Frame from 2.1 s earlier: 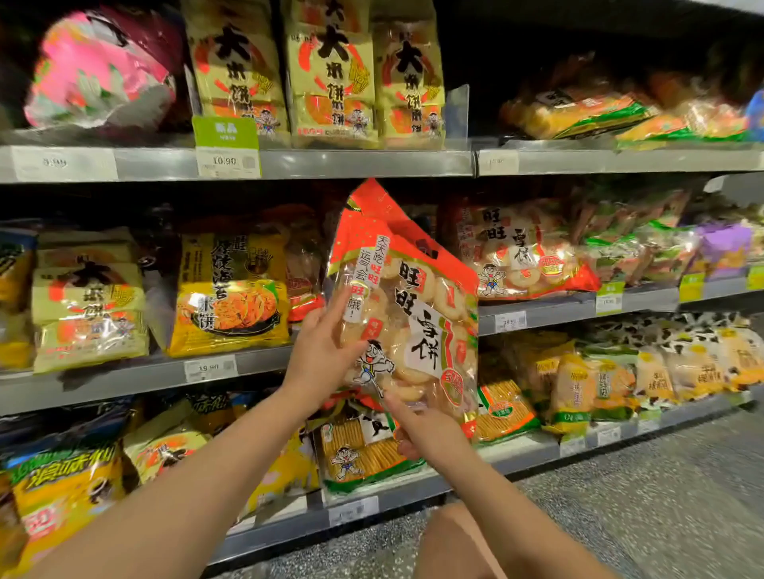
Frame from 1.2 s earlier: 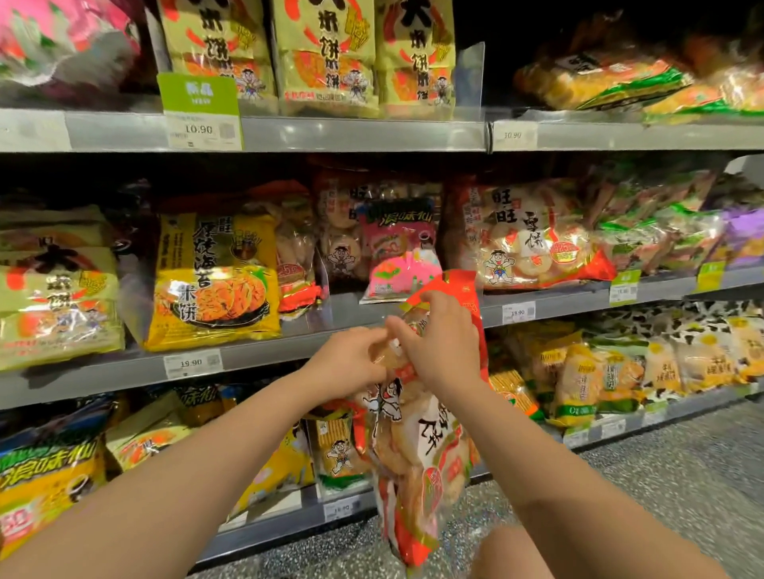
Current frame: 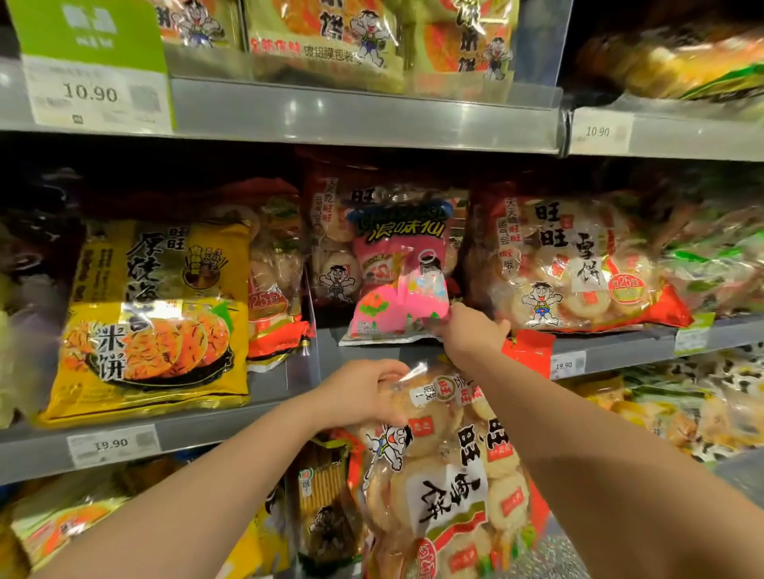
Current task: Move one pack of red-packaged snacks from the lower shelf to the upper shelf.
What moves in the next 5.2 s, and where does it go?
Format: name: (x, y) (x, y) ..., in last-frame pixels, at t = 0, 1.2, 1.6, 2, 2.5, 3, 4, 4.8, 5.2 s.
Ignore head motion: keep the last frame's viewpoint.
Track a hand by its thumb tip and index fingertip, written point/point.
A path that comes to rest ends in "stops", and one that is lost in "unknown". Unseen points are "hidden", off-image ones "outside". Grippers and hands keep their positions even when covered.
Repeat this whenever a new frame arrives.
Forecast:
red snow rice cracker bag: (448, 472) (305, 546) (260, 556) outside (311, 544) (367, 375) (413, 274) (399, 285) (406, 285)
pink Lonely God snack bag: (400, 272) (198, 283) (180, 293) (165, 301) (177, 316) stops
left hand: (407, 422)/(409, 366) (266, 455)/(277, 374) (241, 475)/(263, 391) (229, 476)/(254, 398) (260, 455)/(270, 366) (276, 364)/(243, 299) (371, 311)/(339, 248) (383, 316)/(355, 282) (400, 321)/(349, 273)
right hand: (449, 324)/(449, 325) (283, 313)/(290, 322) (288, 350)/(298, 304) (236, 341)/(242, 277) (363, 439)/(421, 369) (359, 515)/(424, 409) (450, 352)/(434, 290) (443, 311)/(445, 281) (485, 323)/(485, 335)

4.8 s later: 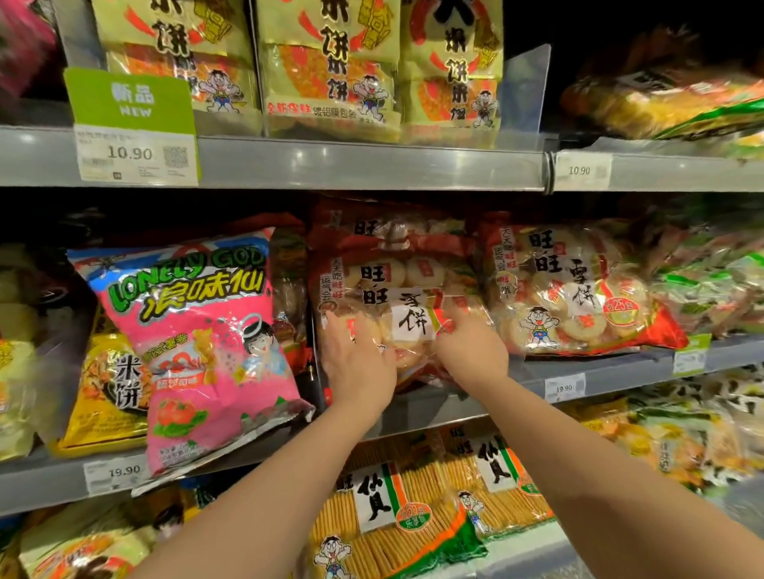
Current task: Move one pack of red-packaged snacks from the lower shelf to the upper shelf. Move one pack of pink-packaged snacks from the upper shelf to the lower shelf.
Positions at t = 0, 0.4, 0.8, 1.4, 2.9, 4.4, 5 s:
red snow rice cracker bag: (400, 313) (403, 314) (411, 300) (398, 297) (412, 301) stops
pink Lonely God snack bag: (197, 352) (197, 352) (197, 352) (197, 352) outside outside outside
pale yellow rice cracker pack: (14, 364) hidden hidden hidden hidden (36, 326) (159, 300)
left hand: (386, 342)/(358, 310) (402, 347)/(353, 302) (417, 359)/(365, 306) (408, 354)/(374, 319) outside outside outside
right hand: (443, 337)/(445, 307) (484, 348)/(485, 359) (507, 328)/(496, 316) (445, 344)/(463, 325) outside/(20, 405) outside/(10, 368) (78, 353)/(162, 307)

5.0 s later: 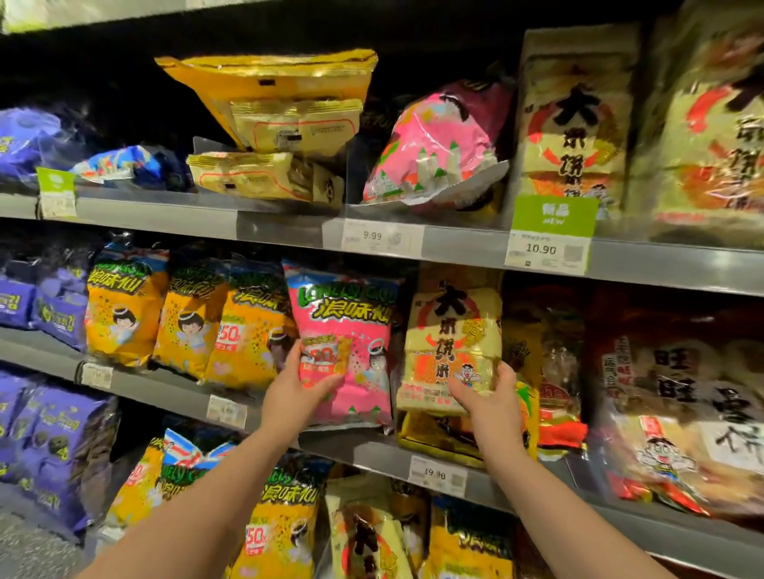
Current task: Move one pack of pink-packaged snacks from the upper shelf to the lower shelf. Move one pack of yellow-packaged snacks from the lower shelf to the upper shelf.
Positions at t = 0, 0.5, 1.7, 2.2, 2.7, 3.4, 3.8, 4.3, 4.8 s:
pink Lonely God snack bag: (344, 346) (354, 350) (387, 361) stops
pale yellow rice cracker pack: (451, 340) (452, 358) (615, 396) (607, 383) (603, 179) (575, 120) (570, 134) (578, 143) (578, 143)
yellow seaweed rice cracker bag: (513, 388) (513, 388) (513, 388) (513, 388) (513, 388) (513, 388) (513, 388) (513, 388) (484, 381)
left hand: (340, 372)/(305, 338) (372, 404)/(357, 364) outside/(586, 373) outside/(589, 378) (682, 265)/(591, 165) (598, 172)/(564, 108) (578, 170)/(552, 159) (539, 325)/(523, 299) (461, 414)/(427, 371)
right hand: (446, 376)/(489, 354) (448, 399)/(490, 377) (717, 476)/(705, 429) (736, 493)/(705, 425) (712, 222)/(728, 196) (638, 154)/(633, 140) (633, 216)/(619, 190) (567, 351)/(565, 327) (499, 422)/(535, 396)

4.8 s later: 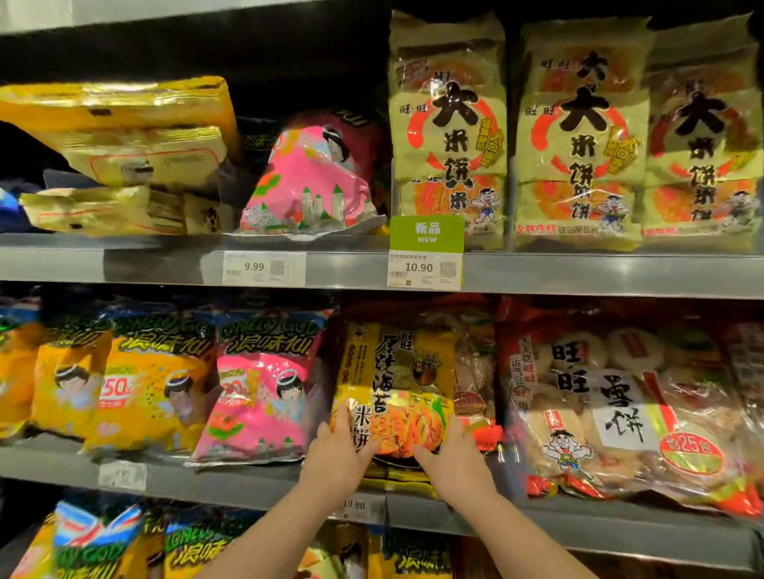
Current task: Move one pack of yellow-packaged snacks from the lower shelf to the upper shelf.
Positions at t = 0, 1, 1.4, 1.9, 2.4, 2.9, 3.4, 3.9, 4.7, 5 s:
yellow seaweed rice cracker bag: (394, 400) (393, 399) (392, 400) (397, 382) (384, 508) (218, 439) (173, 267) (164, 251) (72, 259) (135, 318)
pink Lonely God snack bag: (313, 177) (313, 177) (313, 177) (313, 177) (313, 177) (313, 177) (330, 177) (332, 168) (345, 193) (385, 328)
left hand: (376, 437)/(341, 395) (366, 459)/(337, 421) (366, 458)/(336, 420) (383, 436)/(341, 416) (383, 569)/(361, 514) (266, 515)/(114, 416) (161, 303)/(78, 274) (146, 295)/(65, 260) (31, 333)/outside (83, 377)/(2, 325)
right hand: (412, 440)/(448, 407) (413, 454)/(450, 416) (413, 456)/(450, 418) (420, 418)/(455, 370) (414, 515)/(422, 436) (344, 524)/(384, 401) (347, 212)/(365, 189) (340, 190)/(359, 189) (391, 254)/(390, 255) (423, 407)/(422, 407)

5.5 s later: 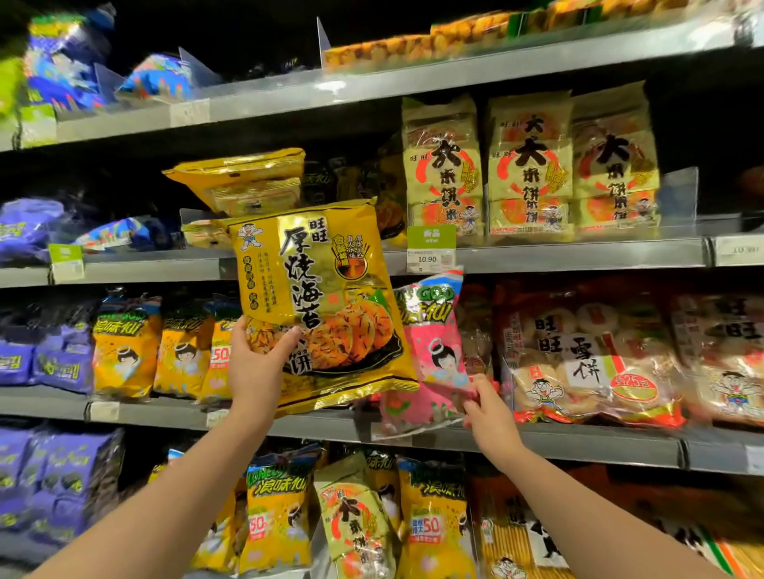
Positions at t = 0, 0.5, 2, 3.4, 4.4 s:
yellow seaweed rice cracker bag: (320, 304) (348, 318) (370, 227) (353, 206) (354, 205)
pink Lonely God snack bag: (427, 352) (441, 363) (410, 360) stops
left hand: (297, 326)/(247, 309) (325, 334)/(280, 319) (348, 241)/(310, 211) (358, 242)/(344, 222) (287, 179)/(266, 139)
right hand: (468, 399)/(460, 392) (455, 397)/(466, 397) (392, 290)/(398, 262) (362, 255)/(373, 229) (328, 244)/(328, 225)

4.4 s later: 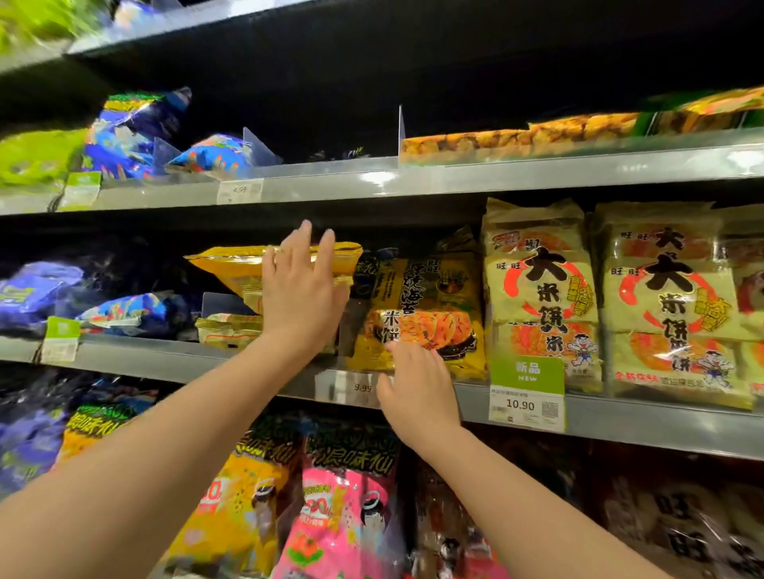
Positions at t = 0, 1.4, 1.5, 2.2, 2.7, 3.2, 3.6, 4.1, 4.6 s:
yellow seaweed rice cracker bag: (424, 316) (442, 356) (442, 356) hidden hidden hidden hidden hidden hidden
yellow seaweed rice cracker bag: (272, 263) (406, 282) (415, 283) (418, 298) stops
yellow Lonely God snack bag: (236, 501) (236, 501) (236, 501) (236, 501) (236, 501) (236, 501) (236, 501) (239, 487) (241, 483)
left hand: (341, 277)/(324, 228) (403, 353)/(425, 328) (413, 354)/(436, 326) (428, 374)/(431, 335) (429, 376)/(424, 356) (420, 398)/(411, 356) (346, 466)/(340, 420) (246, 529)/(207, 483) (244, 531)/(205, 489)
right hand: (382, 366)/(383, 337) (461, 312)/(479, 282) (476, 307)/(490, 279) (427, 390)/(431, 378) (428, 393)/(439, 364) (429, 401)/(442, 353) (388, 489)/(387, 442) (302, 559)/(313, 507) (276, 562)/(295, 508)

